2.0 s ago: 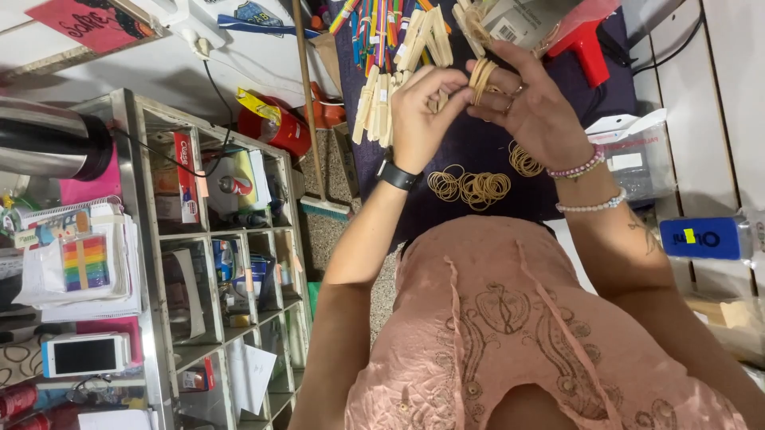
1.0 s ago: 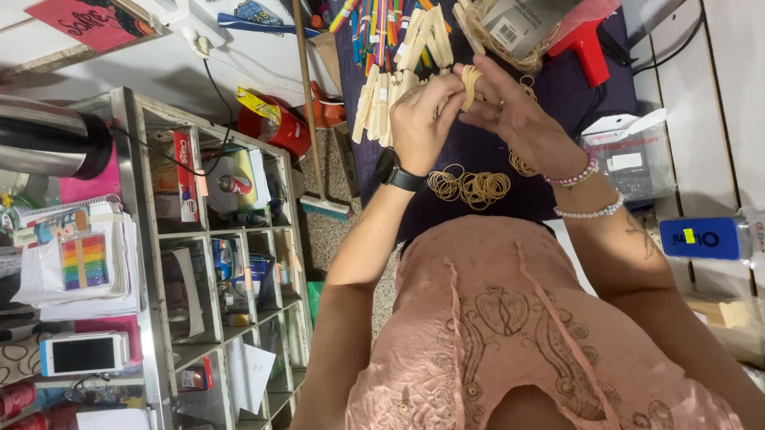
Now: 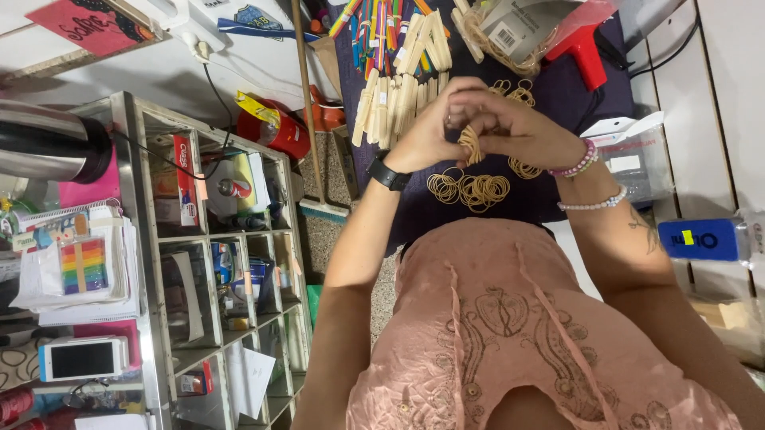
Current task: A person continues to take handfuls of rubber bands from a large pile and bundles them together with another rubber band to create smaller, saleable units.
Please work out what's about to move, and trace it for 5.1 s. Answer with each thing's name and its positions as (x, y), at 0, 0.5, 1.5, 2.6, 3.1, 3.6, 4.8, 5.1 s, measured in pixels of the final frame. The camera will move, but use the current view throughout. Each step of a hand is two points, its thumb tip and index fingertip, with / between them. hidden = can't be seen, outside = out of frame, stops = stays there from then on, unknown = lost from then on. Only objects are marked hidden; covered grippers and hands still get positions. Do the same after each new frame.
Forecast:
bundle of tan rubber bands: (471, 145) (472, 126) (456, 104) (474, 114) (472, 114) (478, 117) (492, 111) (494, 110)
left hand: (471, 150)/(486, 89) (472, 131)/(476, 92) (465, 103)/(461, 92) (476, 117)/(465, 87) (471, 110)/(455, 90) (482, 112)/(467, 90) (487, 108)/(487, 97) (484, 115)/(482, 102)
right hand: (471, 145)/(449, 99) (478, 123)/(479, 97) (477, 122)/(470, 109) (497, 109)/(485, 99) (483, 121)/(484, 95) (486, 127)/(481, 90) (511, 109)/(507, 81) (525, 85)/(530, 74)

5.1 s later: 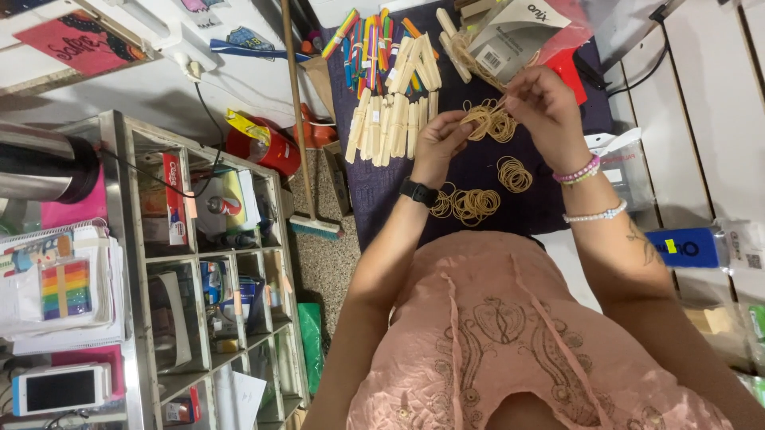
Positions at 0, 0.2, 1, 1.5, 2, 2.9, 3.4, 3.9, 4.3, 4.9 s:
bundle of tan rubber bands: (478, 123) (478, 122) (503, 119) (507, 115) (522, 115) stops
small bunch of tan rubber bands: hidden hidden hidden hidden hidden hidden hidden (524, 145) (525, 141) (509, 134)
left hand: (469, 128)/(467, 116) (465, 128)/(462, 117) (491, 132)/(490, 120) (501, 124)/(497, 124) (484, 134)/(481, 126) (514, 143)/(505, 153) (515, 146)/(514, 141) (529, 130)/(526, 127) (529, 138)/(524, 128) (521, 132)/(520, 128)
right hand: (506, 99)/(510, 89) (529, 79)/(536, 79) (544, 71)/(550, 81) (525, 77)/(544, 82) (537, 128)/(538, 110) (538, 168)/(537, 164) (541, 159)/(535, 158) (534, 144)/(536, 140) (537, 141)/(535, 138) (537, 153)/(539, 144)

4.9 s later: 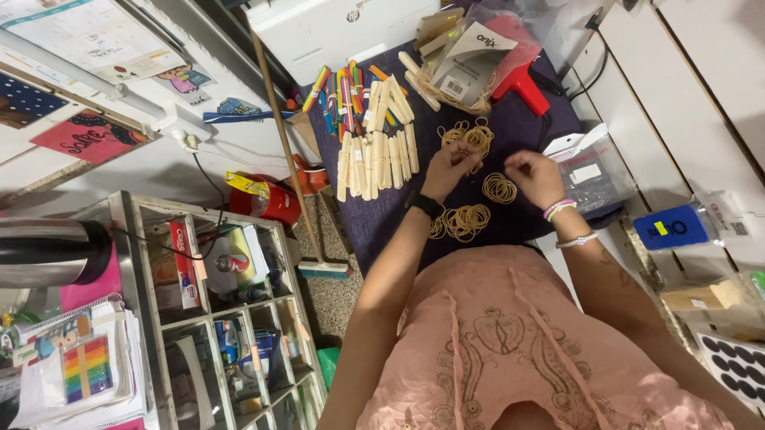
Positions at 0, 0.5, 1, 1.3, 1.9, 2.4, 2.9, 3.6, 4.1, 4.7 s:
small bunch of tan rubber bands: (471, 159) (477, 169) (479, 169) (480, 168) (480, 168) (474, 156) (482, 161) (482, 168) stops
left hand: (481, 155)/(480, 152) (482, 160)/(485, 161) (481, 157)/(487, 160) (483, 158)/(489, 160) (482, 158)/(489, 159) (477, 147)/(482, 145) (492, 164)/(483, 143) (506, 185)/(498, 154) (505, 183)/(502, 157) (494, 168)/(489, 156)
right hand: (504, 171)/(503, 163) (510, 180)/(507, 173) (505, 172)/(502, 167) (503, 182)/(499, 179) (505, 169)/(497, 165) (508, 158)/(503, 152) (498, 158)/(493, 149) (491, 160)/(479, 154) (495, 161)/(483, 157) (512, 168)/(506, 156)

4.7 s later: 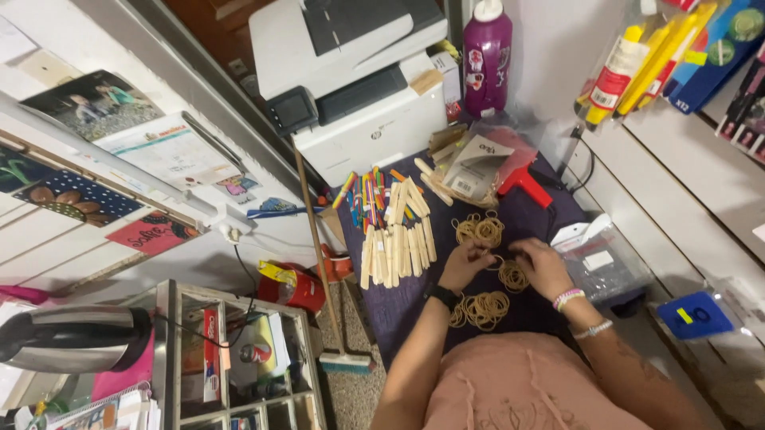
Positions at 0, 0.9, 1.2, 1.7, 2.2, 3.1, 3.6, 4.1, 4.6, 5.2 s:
small bunch of tan rubber bands: (489, 258) (476, 217) (472, 209) (474, 219) (470, 221) (486, 236) (487, 237) (492, 255) (497, 264) (472, 235)
left hand: (498, 256)/(492, 245) (472, 220)/(475, 202) (466, 212)/(470, 193) (470, 219)/(469, 199) (472, 224)/(472, 206) (480, 235)/(482, 222) (484, 236)/(486, 226) (490, 253)/(490, 244) (493, 258)/(493, 250) (475, 240)/(469, 221)
right hand: (516, 256)/(509, 246) (510, 255)/(506, 243) (506, 262)/(504, 252) (513, 267)/(507, 256) (502, 258)/(500, 249) (487, 230)/(484, 223) (487, 228)/(484, 221) (495, 253)/(494, 248) (503, 265)/(503, 250) (474, 238)/(476, 238)

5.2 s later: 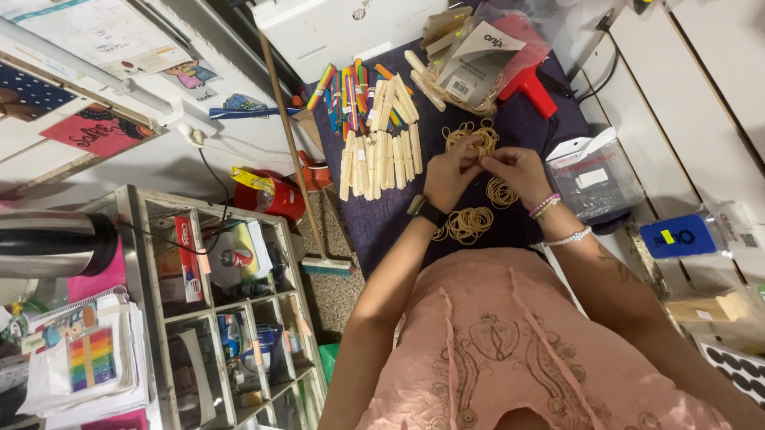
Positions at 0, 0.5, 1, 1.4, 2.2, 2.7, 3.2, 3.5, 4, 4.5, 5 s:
small bunch of tan rubber bands: (480, 155) (465, 152) (454, 150) (456, 149) (458, 146) (461, 145) (457, 156) (454, 154) (449, 151) (447, 149) (455, 149)
left hand: (485, 162)/(480, 139) (464, 155)/(455, 137) (474, 166)/(456, 140) (466, 178)/(458, 166) (483, 157)/(466, 134) (482, 154)/(464, 131) (473, 169)/(455, 143) (457, 167)/(451, 153) (457, 155)/(444, 135) (463, 153)/(454, 136) (462, 149)/(455, 138)
right hand: (482, 159)/(483, 159) (478, 150)/(478, 154) (480, 145)/(477, 149) (487, 147)/(484, 149) (477, 149)/(478, 147) (481, 147)/(476, 142) (504, 188)/(502, 175) (504, 188)/(501, 181) (484, 168)/(483, 163) (499, 167)/(497, 159) (514, 183)/(514, 181)

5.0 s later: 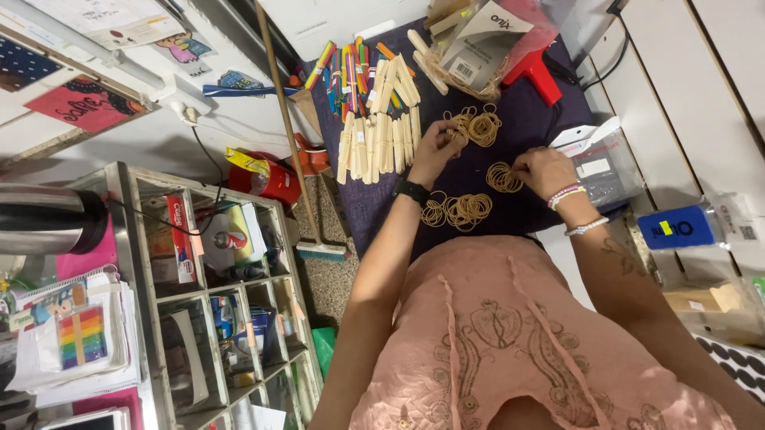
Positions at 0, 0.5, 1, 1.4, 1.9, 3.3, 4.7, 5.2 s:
small bunch of tan rubber bands: (457, 139) (464, 136) (466, 138) (473, 134) (472, 133) (456, 133) (460, 135) (451, 135)
few loose tan rubber bands: (512, 178) (512, 148) (513, 137) (497, 138) hidden hidden hidden hidden
left hand: (464, 138)/(458, 126) (472, 133)/(470, 121) (469, 129)/(467, 117) (483, 134)/(473, 124) (474, 132)/(464, 119) (469, 133)/(461, 123) (472, 135)/(465, 123) (465, 134)/(457, 123)
right hand: (515, 174)/(516, 173) (501, 144)/(499, 138) (498, 132)/(499, 127) (493, 129)/(494, 123) (496, 130)/(496, 114) (502, 159)/(500, 153) (503, 157)/(499, 149) (502, 166)/(500, 159)

